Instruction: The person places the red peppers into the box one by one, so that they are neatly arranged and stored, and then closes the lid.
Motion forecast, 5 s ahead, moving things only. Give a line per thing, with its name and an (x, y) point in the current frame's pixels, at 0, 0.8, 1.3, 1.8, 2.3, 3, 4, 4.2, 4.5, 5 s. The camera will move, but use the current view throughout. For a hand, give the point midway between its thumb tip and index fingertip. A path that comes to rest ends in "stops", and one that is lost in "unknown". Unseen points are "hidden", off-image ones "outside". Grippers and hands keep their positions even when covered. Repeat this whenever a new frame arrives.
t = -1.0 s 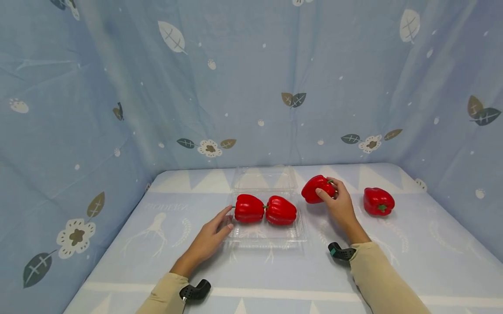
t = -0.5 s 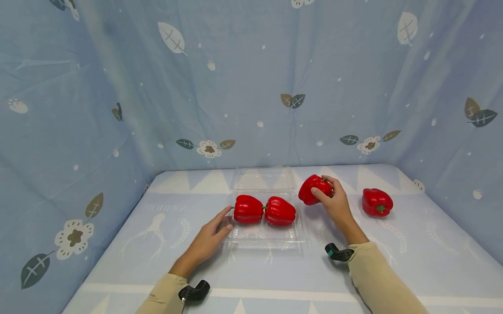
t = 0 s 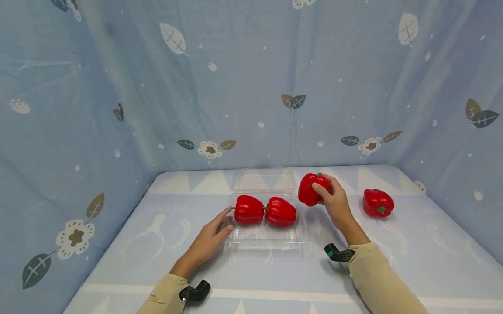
red bell pepper: (314, 189) (302, 193) (294, 195) (288, 196) (284, 199) (276, 204) (251, 221) stops
right hand: (314, 179) (300, 183) (290, 186) (282, 189) (277, 193) (270, 198) (245, 220) stops

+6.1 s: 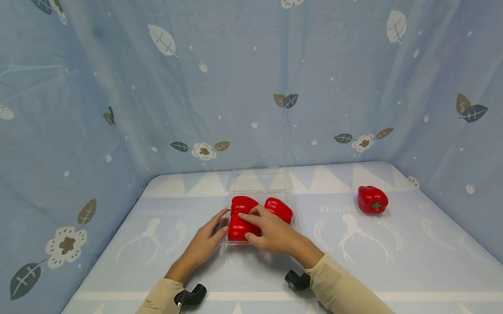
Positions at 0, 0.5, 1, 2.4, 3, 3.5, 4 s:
right hand: (240, 227) (241, 227) (258, 216) (343, 184) (373, 182) (372, 187) (374, 190)

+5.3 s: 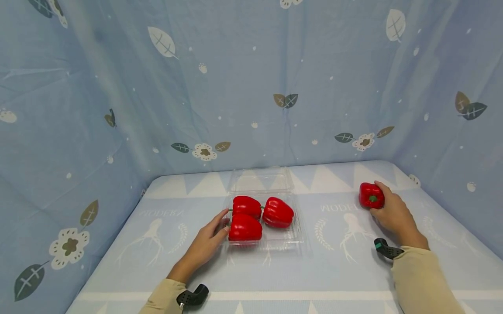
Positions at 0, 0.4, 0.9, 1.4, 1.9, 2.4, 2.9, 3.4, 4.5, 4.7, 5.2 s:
red bell pepper: (372, 195) (370, 193) (360, 186) (350, 189) (342, 193) (337, 196) (334, 198) (329, 196) (309, 199) (303, 201) (292, 206)
right hand: (372, 198) (370, 195) (361, 186) (352, 185) (342, 186) (337, 185) (335, 184) (327, 186) (307, 188) (302, 191) (289, 200)

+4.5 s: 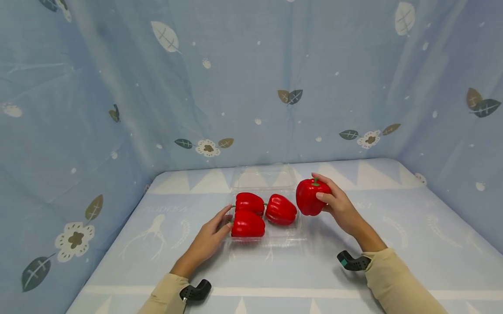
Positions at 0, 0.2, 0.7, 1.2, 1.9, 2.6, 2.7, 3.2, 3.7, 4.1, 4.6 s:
red bell pepper: (313, 196) (307, 198) (295, 204) (283, 214) (282, 220) (282, 223) stops
right hand: (311, 186) (305, 188) (293, 197) (279, 212) (274, 219) (276, 222) (276, 221) (275, 224) stops

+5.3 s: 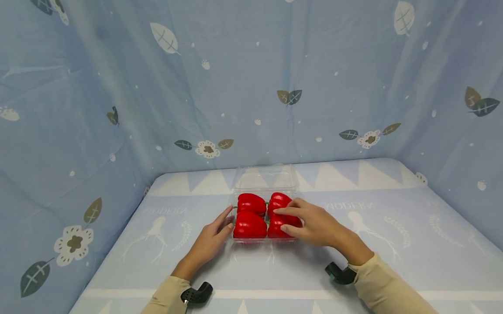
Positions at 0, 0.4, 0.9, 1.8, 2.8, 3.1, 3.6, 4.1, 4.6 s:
right hand: (277, 221) (277, 224) (278, 220) (302, 187) (295, 182) (296, 180) (296, 175) (296, 172) (302, 169)

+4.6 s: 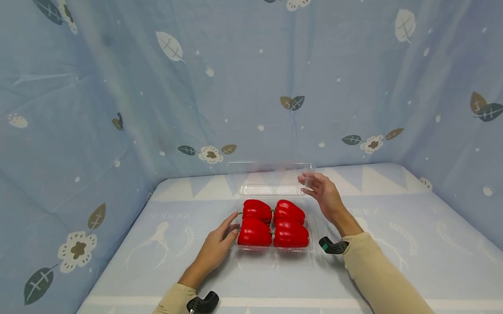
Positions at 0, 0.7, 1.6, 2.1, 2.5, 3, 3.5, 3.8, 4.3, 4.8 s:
right hand: (306, 174) (307, 178) (305, 198) (304, 216) (304, 223) (304, 223) (305, 220) (309, 219) (313, 224) (313, 226)

